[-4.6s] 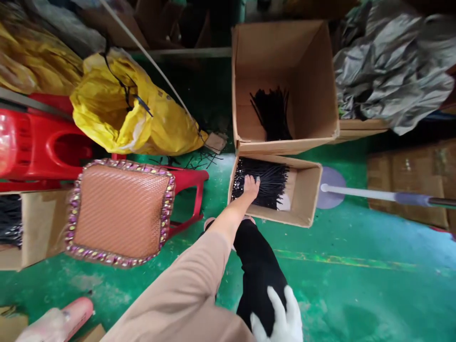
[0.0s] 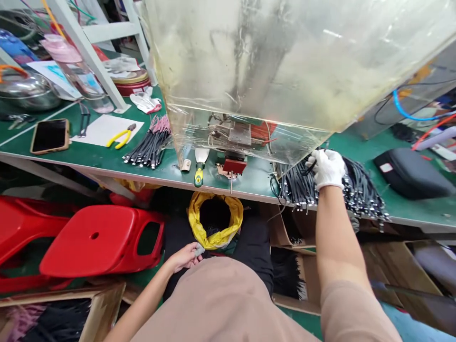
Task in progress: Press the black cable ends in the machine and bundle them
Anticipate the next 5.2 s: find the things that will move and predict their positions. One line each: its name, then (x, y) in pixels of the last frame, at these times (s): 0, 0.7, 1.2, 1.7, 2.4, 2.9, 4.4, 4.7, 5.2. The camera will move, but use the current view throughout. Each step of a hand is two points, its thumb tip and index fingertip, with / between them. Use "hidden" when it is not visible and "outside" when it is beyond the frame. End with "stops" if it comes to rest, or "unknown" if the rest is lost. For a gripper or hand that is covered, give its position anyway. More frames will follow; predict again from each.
scraper with yellow-green handle: (200, 165) (200, 165) (204, 169) (245, 169) (223, 152) (211, 180) (188, 172) (201, 165) (203, 163)
pair of black cables: (312, 165) (298, 187) (349, 212) (331, 206) (330, 209) (262, 177) (233, 181) (228, 177) (228, 177)
left hand: (207, 253)/(202, 253) (208, 199)/(209, 192) (195, 188)/(193, 178) (227, 181)/(231, 171) (222, 158)/(223, 152) (200, 193)/(200, 183) (182, 187)/(181, 179) (196, 181)/(197, 172) (206, 182)/(208, 173)
right hand: (317, 149)/(316, 155) (283, 201)/(281, 195) (318, 220)/(316, 213) (303, 221)/(302, 215) (299, 226)/(296, 219) (245, 211)/(238, 205) (229, 164)/(226, 160) (241, 174)/(239, 173) (288, 169)/(292, 171)

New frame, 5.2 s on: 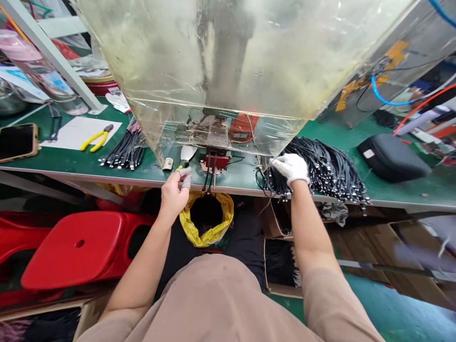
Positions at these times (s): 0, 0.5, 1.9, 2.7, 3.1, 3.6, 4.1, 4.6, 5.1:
pair of black cables: (210, 173) (210, 173) (211, 173) (114, 217) (119, 209) (117, 214) (161, 219) (205, 233) (188, 236)
pair of black cables: hidden hidden (302, 180) (218, 192) (222, 178) (226, 176) (211, 177) stops
left hand: (187, 180)/(190, 171) (190, 183)/(193, 174) (218, 190)/(221, 198) (122, 241)/(148, 249) (124, 234)/(150, 243) (118, 243)/(142, 251) (169, 248)/(176, 268) (202, 252)/(200, 265) (180, 267)/(179, 291)
right hand: (273, 162)/(277, 163) (290, 156)/(290, 157) (306, 164)/(313, 154) (212, 195)/(211, 193) (214, 165)/(211, 164) (218, 163)/(214, 160) (217, 187)/(198, 204) (215, 196)/(215, 199) unknown

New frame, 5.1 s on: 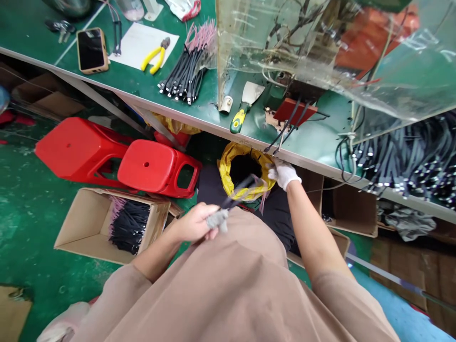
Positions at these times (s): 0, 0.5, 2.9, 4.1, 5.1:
pair of black cables: (240, 192) (199, 157) (84, 168) hidden (213, 197)
pair of black cables: (286, 131) (286, 131) (200, 148) hidden (242, 202)
pair of black cables: hidden hidden (281, 156) (285, 137) (281, 125)
left hand: (228, 216)/(223, 233) (232, 184)/(227, 175) (193, 186)/(212, 205) unknown

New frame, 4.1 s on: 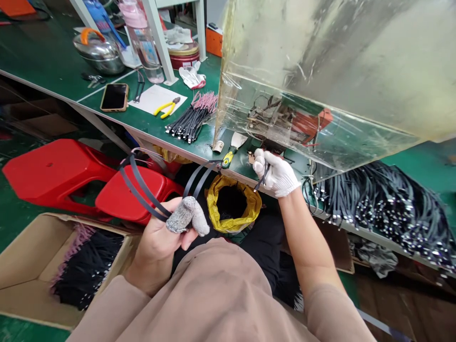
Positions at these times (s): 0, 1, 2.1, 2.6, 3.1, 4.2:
pair of black cables: hidden (202, 224) (208, 174) (251, 165) (248, 165) (134, 187)
pair of black cables: hidden (229, 228) (225, 178) (256, 164) (253, 165) (146, 183)
pair of black cables: (264, 175) (260, 167) (260, 167) (265, 164) (262, 168) (196, 181)
pair of black cables: hidden hidden hidden (387, 181) (357, 196) (263, 178)
right hand: (265, 153)/(263, 150) (253, 190)/(254, 195) (367, 158)/(369, 161) (413, 170)/(433, 167) (373, 176)/(376, 180) (262, 160)/(262, 160)

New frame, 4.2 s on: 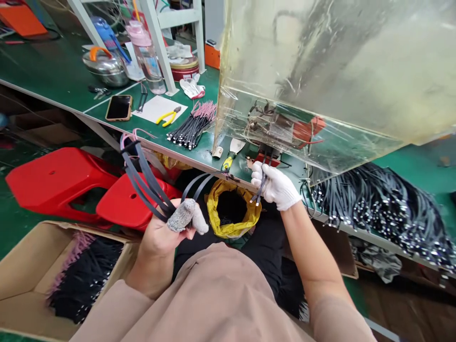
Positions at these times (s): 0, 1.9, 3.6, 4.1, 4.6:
pair of black cables: (141, 190) (220, 222) hidden (239, 177) (129, 192)
pair of black cables: (155, 185) (230, 220) hidden (246, 176) (143, 186)
pair of black cables: (197, 184) (239, 227) hidden (252, 178) (159, 176)
pair of black cables: (261, 181) (262, 174) (262, 167) (261, 174) (201, 191)
pair of black cables: hidden hidden hidden (345, 214) (257, 199)
left hand: (192, 205)/(202, 225) (234, 245)/(223, 267) (274, 183)/(264, 182) (269, 199)/(257, 216) (198, 212)/(199, 227)
right hand: (260, 164)/(259, 165) (256, 195)/(254, 199) unknown

